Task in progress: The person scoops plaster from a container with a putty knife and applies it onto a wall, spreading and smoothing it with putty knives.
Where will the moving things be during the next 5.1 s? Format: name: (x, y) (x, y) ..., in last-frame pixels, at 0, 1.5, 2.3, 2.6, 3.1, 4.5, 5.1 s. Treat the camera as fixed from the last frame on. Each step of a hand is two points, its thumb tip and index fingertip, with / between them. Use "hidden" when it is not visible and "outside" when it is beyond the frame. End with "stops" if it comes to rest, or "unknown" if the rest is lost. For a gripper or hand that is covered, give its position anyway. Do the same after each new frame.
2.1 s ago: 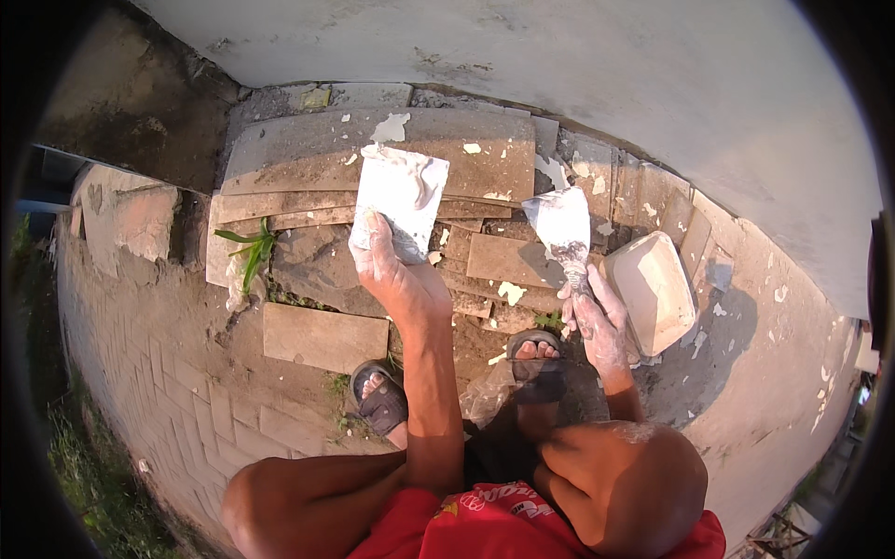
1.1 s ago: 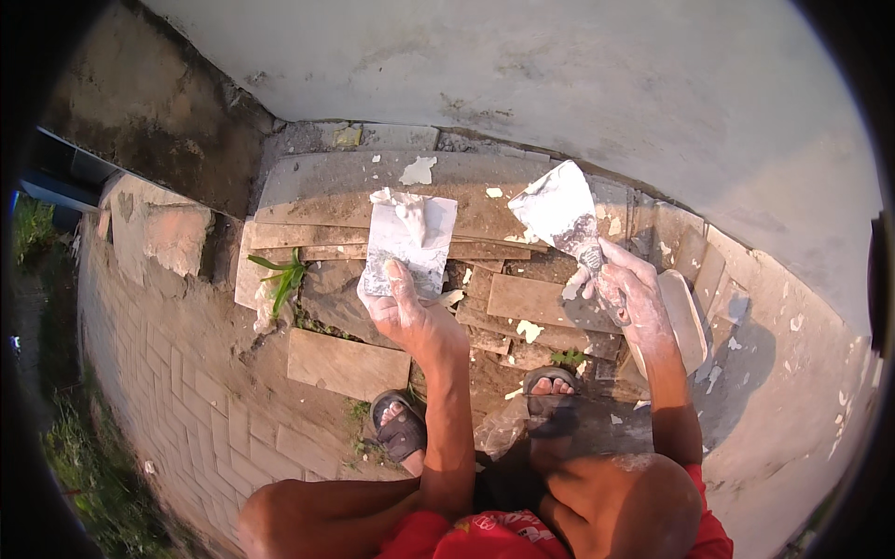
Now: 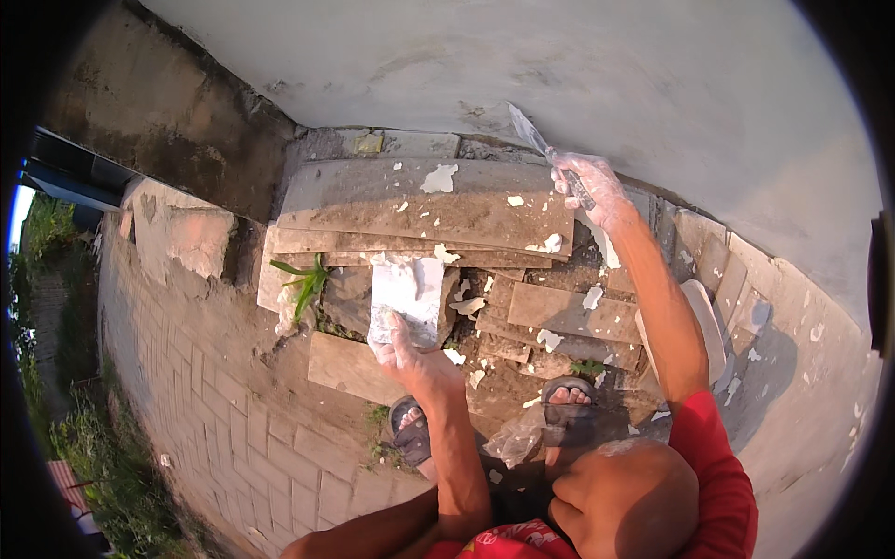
wide putty knife with dark handle: (543, 147) (497, 126) (530, 259) (506, 199) (583, 156) (517, 101) (577, 89)
rectangular metal scraper blade: (406, 300) (433, 280) (435, 264) (382, 284) (398, 288) (411, 283) (414, 281)
left hand: (396, 318)/(383, 308) (424, 299)/(412, 291) (410, 288)/(417, 281) (388, 301)/(379, 298) (390, 308)/(381, 305) (405, 303)/(401, 300) (403, 301)/(402, 299)
right hand: (553, 160)/(553, 168) (523, 145)/(524, 128) (586, 285)/(567, 259) (546, 243)/(536, 197) (591, 189)/(590, 166) (556, 133)/(552, 111) (629, 129)/(629, 106)

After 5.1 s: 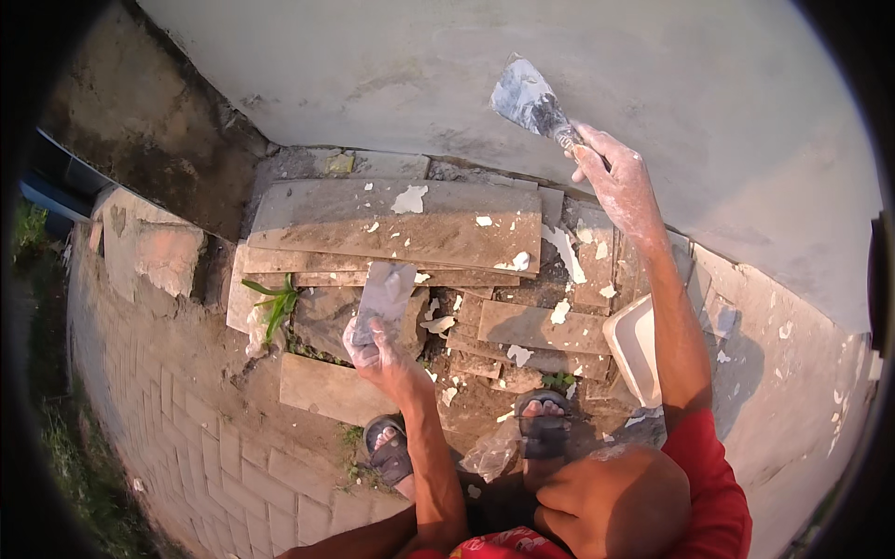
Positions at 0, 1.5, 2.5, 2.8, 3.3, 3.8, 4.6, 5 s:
wide putty knife with dark handle: (543, 115) (517, 146) (616, 161) (550, 167) (668, 114) (601, 108) (564, 164) (569, 110)
rectangular metal scraper blade: (383, 302) (380, 305) (381, 305) (387, 306) (411, 283) (404, 282) (387, 293) (403, 287)
left hand: (373, 321)/(371, 320) (369, 326)/(364, 321) (373, 324)/(367, 318) (377, 322)/(372, 317) (395, 301)/(392, 296) (388, 301)/(388, 295) (375, 309)/(373, 302) (390, 305)/(387, 298)
right hand: (591, 152)/(591, 130) (515, 176)/(526, 176) (627, 194)/(637, 186) (576, 196)/(581, 183) (702, 146)/(705, 142) (611, 146)/(613, 141) (567, 188)/(567, 201) (565, 140)/(560, 155)

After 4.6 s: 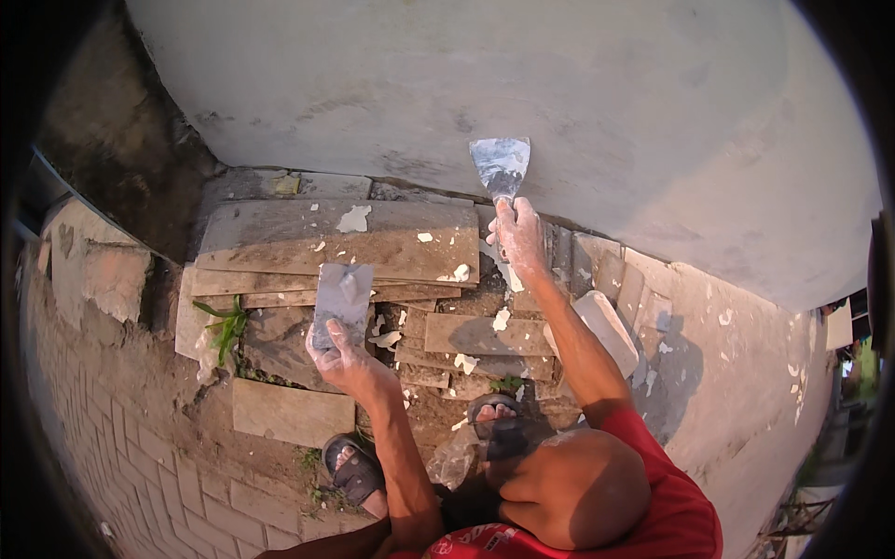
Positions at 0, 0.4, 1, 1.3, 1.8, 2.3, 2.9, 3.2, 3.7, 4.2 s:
wide putty knife with dark handle: (502, 179) (508, 129) (518, 154) (511, 169) (523, 130) (612, 175) (490, 173) (494, 181) (561, 191) (545, 203)
rectangular metal scraper blade: (341, 306) (356, 299) (341, 307) (343, 307) (349, 308) (363, 304) (355, 308) (364, 302) stops
left hand: (331, 321)/(327, 316) (345, 316)/(341, 311) (332, 323)/(330, 319) (333, 323)/(329, 318) (340, 323)/(337, 316) (352, 318)/(350, 312) (345, 321)/(343, 316) (352, 317)/(351, 312) stops
right hand: (506, 201)/(505, 213) (504, 156)/(499, 170) (537, 178)/(548, 177) (522, 198)/(529, 199) (546, 152)/(558, 153) (611, 197)/(605, 210) (492, 194)/(496, 209) (494, 202)/(499, 214) (560, 211)/(552, 214) (547, 220)/(541, 225)

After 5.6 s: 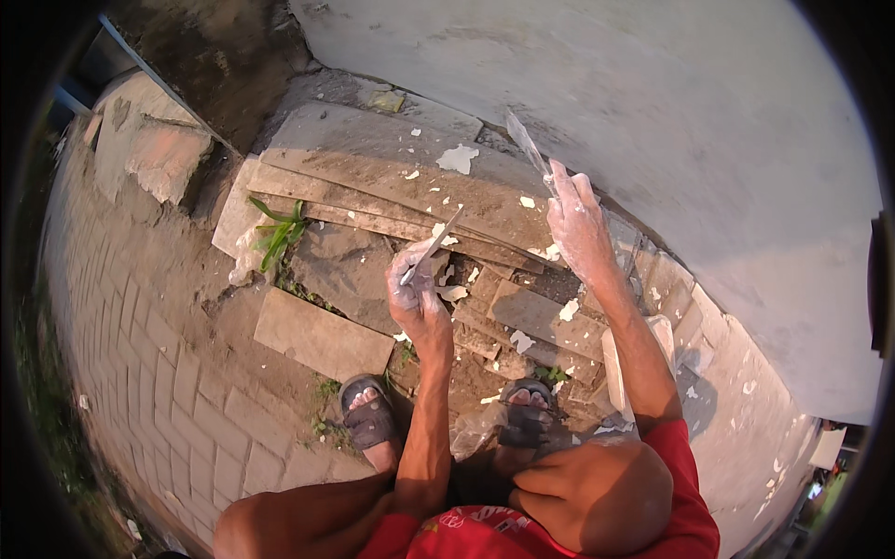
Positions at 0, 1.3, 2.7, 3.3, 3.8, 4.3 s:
wide putty knife with dark handle: (538, 161) (588, 174) (537, 146) (521, 146) (602, 171) (623, 199)
left hand: (428, 268)/(428, 252) (418, 267)/(414, 263) (414, 272)/(409, 265) (420, 270)/(417, 263) (434, 271)/(427, 262) (417, 258)/(417, 253)
right hand: (560, 204)/(560, 168) (593, 200)/(597, 190) (563, 174)/(564, 165) (543, 171)/(547, 165) (624, 199)/(628, 189) (646, 245)/(641, 217)

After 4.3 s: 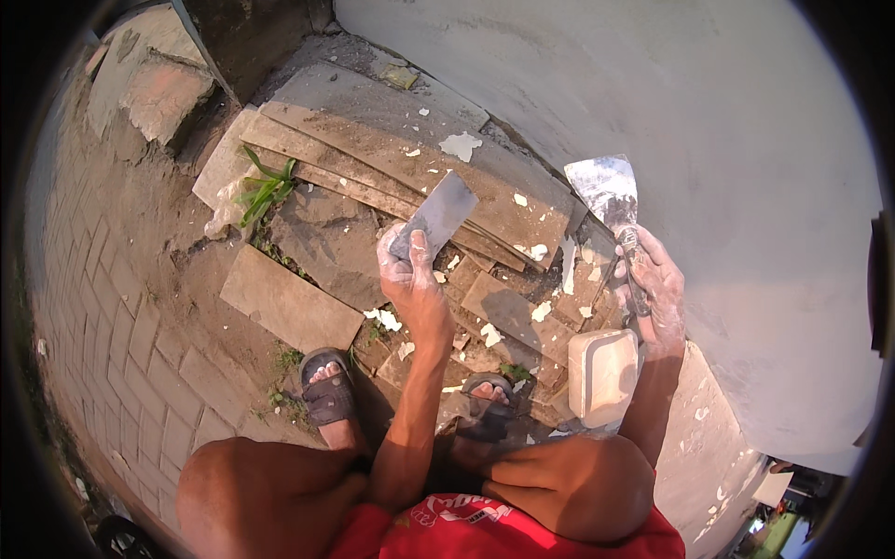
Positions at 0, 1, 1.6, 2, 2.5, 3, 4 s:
wide putty knife with dark handle: (617, 212) (614, 142) (568, 167) (585, 108) (592, 144) (513, 218) (509, 177)
rectangular metal scraper blade: (434, 218) (366, 179) (353, 188) (343, 191) (362, 191) (412, 202) (405, 189)
left hand: (414, 235)/(413, 230) (334, 207)/(340, 201) (335, 209)/(338, 205) (332, 209)/(336, 205) (341, 212)/(347, 207) (396, 205)/(397, 194) (390, 204)/(384, 190)
right hand: (633, 258)/(629, 233) (620, 139)/(622, 130) (585, 173)/(585, 165) (626, 122)/(628, 109) (612, 152)/(618, 148) (585, 195)/(567, 182) (592, 235)/(584, 197)

